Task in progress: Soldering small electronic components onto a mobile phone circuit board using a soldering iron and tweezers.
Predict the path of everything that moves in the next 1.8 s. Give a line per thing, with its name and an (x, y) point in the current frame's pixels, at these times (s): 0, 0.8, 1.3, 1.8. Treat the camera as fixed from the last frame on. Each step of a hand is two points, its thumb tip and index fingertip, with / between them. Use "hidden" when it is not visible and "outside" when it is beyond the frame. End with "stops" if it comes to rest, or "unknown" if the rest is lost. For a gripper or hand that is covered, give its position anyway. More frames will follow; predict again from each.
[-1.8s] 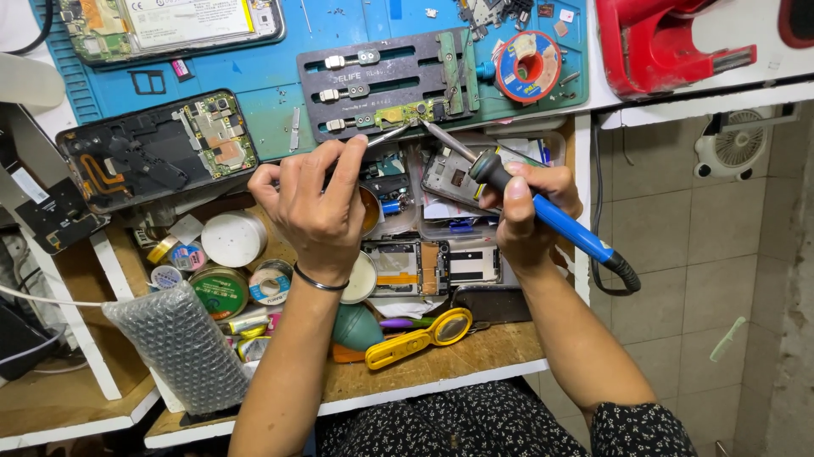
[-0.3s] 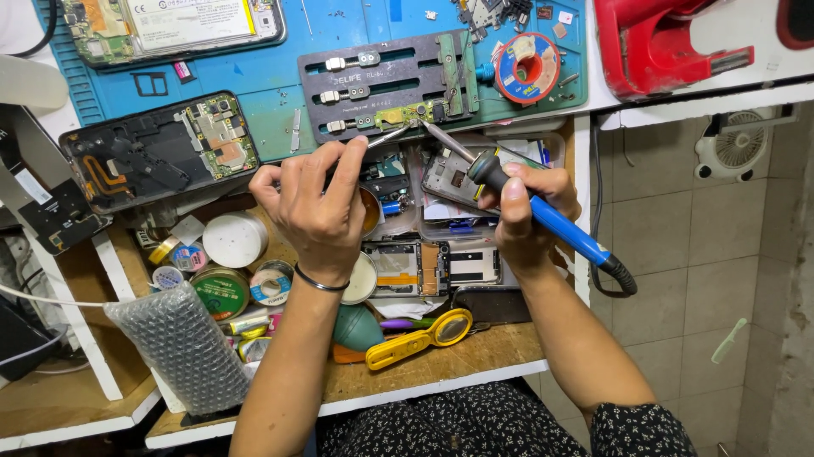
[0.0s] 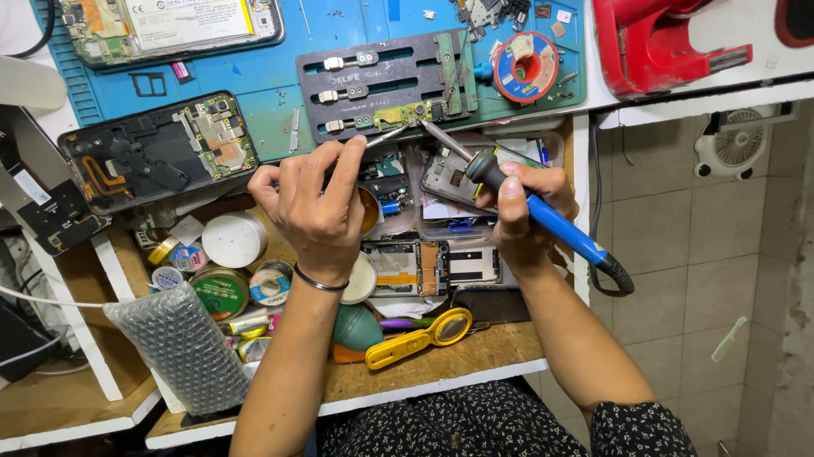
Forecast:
blue-handled soldering iron: (533, 206) (547, 217) (543, 213) (596, 197)
metal tweezers: (376, 140) (378, 140) (378, 140) (338, 162)
left hand: (339, 158)/(364, 140) (339, 158)/(364, 141) (339, 158)/(363, 141) (325, 181)/(312, 165)
right hand: (511, 182)/(504, 173) (524, 194)/(517, 180) (517, 190)/(512, 176) (591, 215)/(600, 173)

